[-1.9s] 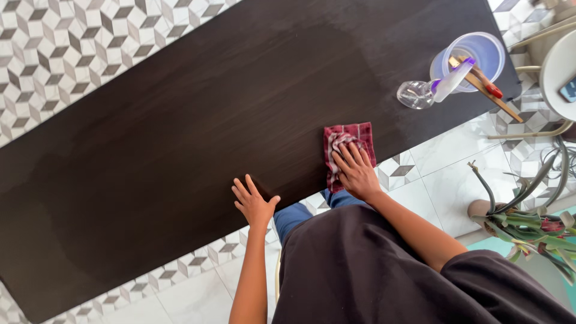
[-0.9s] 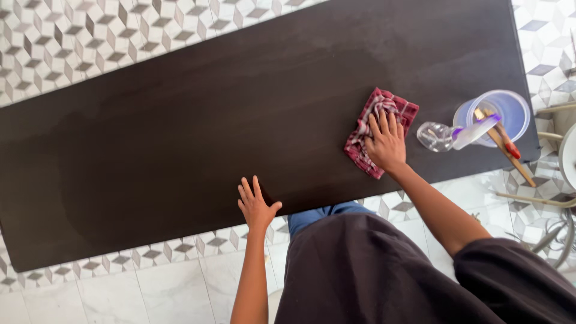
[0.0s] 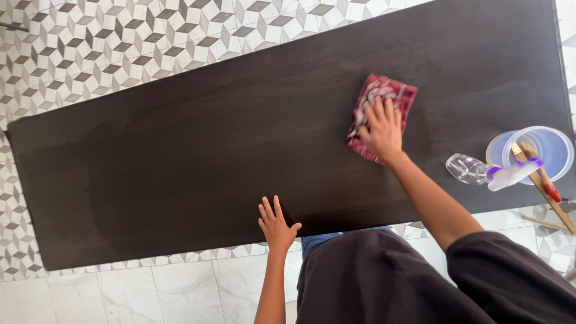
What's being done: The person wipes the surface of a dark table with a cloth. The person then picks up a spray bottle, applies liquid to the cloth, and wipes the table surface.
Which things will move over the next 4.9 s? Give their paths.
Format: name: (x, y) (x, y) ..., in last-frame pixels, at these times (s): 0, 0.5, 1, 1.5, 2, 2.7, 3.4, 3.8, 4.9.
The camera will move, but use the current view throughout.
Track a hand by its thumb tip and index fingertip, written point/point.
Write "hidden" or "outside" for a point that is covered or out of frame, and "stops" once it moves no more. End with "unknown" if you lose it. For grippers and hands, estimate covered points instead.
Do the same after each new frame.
red plaid cloth: (382, 117) (388, 104) (408, 116) (402, 166) (407, 178) (408, 202) (404, 198) (394, 157) (394, 99)
left hand: (300, 225)/(274, 198) (300, 225)/(274, 197) (301, 223)/(275, 196) (317, 218)/(292, 190) (360, 223)/(348, 187) (359, 220)/(339, 188) (353, 215)/(331, 186) (337, 204)/(311, 176) (326, 201)/(301, 174)
right hand: (363, 129)/(369, 104) (365, 111)/(377, 87) (390, 122)/(399, 101) (389, 173)/(393, 150) (399, 189)/(400, 167) (399, 217)/(397, 196) (393, 214)/(392, 193) (381, 169)/(382, 147) (373, 109)/(381, 85)

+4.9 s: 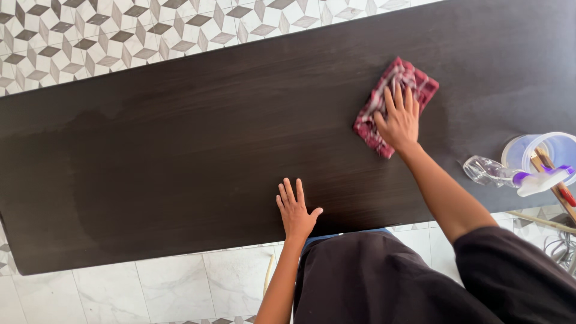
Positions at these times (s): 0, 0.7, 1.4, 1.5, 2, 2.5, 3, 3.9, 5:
red plaid cloth: (395, 106) (392, 118) (402, 159) (391, 159) (430, 205) (361, 213) (354, 213) (328, 203) (368, 224)
clear spray bottle with white and purple head: (515, 176) (515, 176) (515, 176) (515, 176) (515, 176) (515, 176) (515, 176) (515, 176) (490, 227)
left hand: (321, 209)/(296, 180) (322, 209)/(297, 180) (329, 210)/(304, 181) (329, 212)/(305, 182) (337, 218)/(314, 188) (328, 227)/(324, 201) (334, 223)/(328, 203) (344, 201)/(335, 189) (358, 216)/(365, 208)
right hand: (373, 116)/(383, 91) (374, 126)/(380, 102) (384, 171)/(387, 149) (372, 175)/(373, 153) (411, 221)/(418, 199) (353, 231)/(347, 210) (384, 224)/(396, 203) (502, 191)/(533, 178) (482, 223)/(484, 208)

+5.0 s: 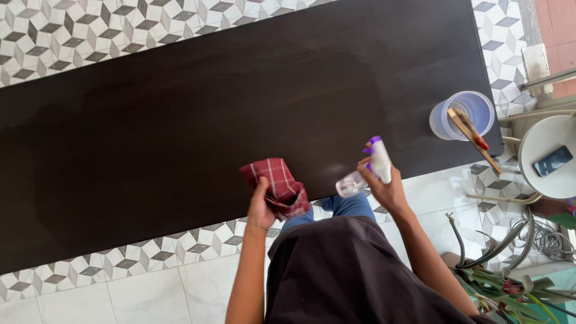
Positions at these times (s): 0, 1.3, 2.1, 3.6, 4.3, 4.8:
red plaid cloth: (277, 187) (286, 168) (306, 175) (285, 162) (225, 204) (238, 203)
clear spray bottle with white and purple head: (367, 171) (338, 222) (354, 201) (356, 202) (337, 195) (423, 154)
left hand: (265, 179)/(275, 174) (277, 177)/(284, 161) (287, 172)/(305, 165) (251, 157)/(272, 143) (196, 206)/(210, 187) (211, 200)/(228, 183)
right hand: (360, 168)/(364, 156) (330, 229)/(313, 213) (344, 202)/(335, 189) (348, 206)/(341, 196) (324, 196)/(320, 180) (424, 141)/(434, 142)

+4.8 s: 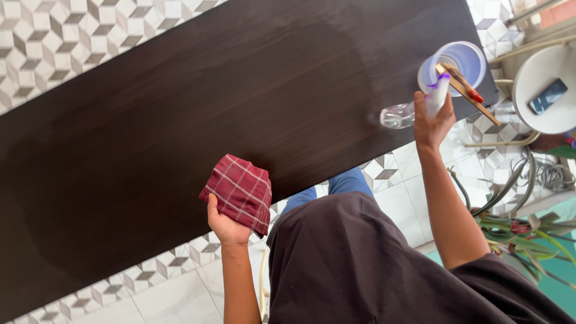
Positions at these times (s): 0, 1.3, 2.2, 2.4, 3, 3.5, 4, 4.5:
red plaid cloth: (239, 193) (329, 153) (322, 139) (317, 140) (320, 101) (338, 70) (330, 83) (291, 92)
clear spray bottle with white and purple head: (417, 107) (430, 112) stops
left hand: (211, 195)/(224, 175) (344, 184)/(338, 157) (265, 178)/(231, 158) (265, 179)/(230, 157) (264, 178)/(226, 156) stops
right hand: (416, 93)/(426, 92) (380, 149)/(380, 142) (291, 148)/(315, 116) (285, 150)/(305, 117) (300, 112)/(309, 84) (313, 78)/(326, 52) (306, 103)/(311, 72) (272, 110)/(270, 80)

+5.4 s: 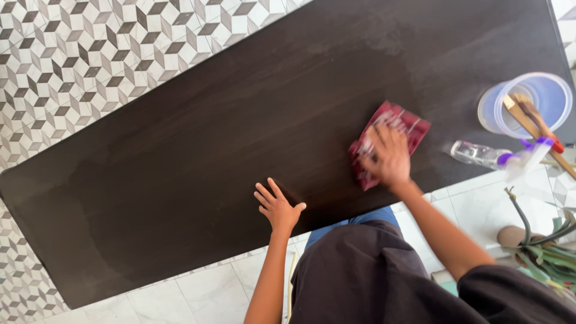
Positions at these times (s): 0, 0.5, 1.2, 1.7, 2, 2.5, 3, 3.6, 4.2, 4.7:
red plaid cloth: (388, 144) (370, 171) (366, 190) (350, 165) (382, 189) (344, 176) (376, 123) (325, 138) (316, 117) (367, 150)
left hand: (304, 204)/(267, 180) (305, 206)/(268, 182) (305, 207)/(269, 183) (305, 208)/(271, 184) (305, 208)/(270, 185) (305, 208)/(270, 184) (282, 216)/(251, 196) (282, 220)/(250, 199) (294, 215)/(261, 194) (289, 217)/(269, 191)
right hand: (360, 154)/(369, 125) (344, 181)/(351, 153) (346, 202)/(348, 175) (330, 178)/(335, 152) (361, 203)/(362, 178) (326, 194)/(327, 165) (350, 140)/(363, 107) (306, 158)/(305, 126) (298, 141)/(299, 107) (342, 162)/(355, 134)

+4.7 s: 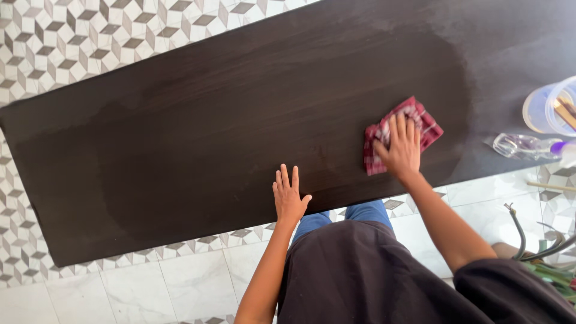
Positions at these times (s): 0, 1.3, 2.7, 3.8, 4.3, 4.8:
red plaid cloth: (400, 135) (362, 186) (344, 145) (299, 105) (341, 124) (319, 169)
left hand: (310, 195)/(294, 166) (307, 199)/(291, 170) (289, 192)/(268, 162) (286, 193)/(264, 163) (288, 191)/(267, 163) (286, 204)/(269, 174)
right hand: (372, 144)/(390, 118) (342, 199)/(347, 173) (326, 159)/(328, 129) (279, 125)/(283, 95) (317, 135)/(325, 109) (304, 185)/(301, 158)

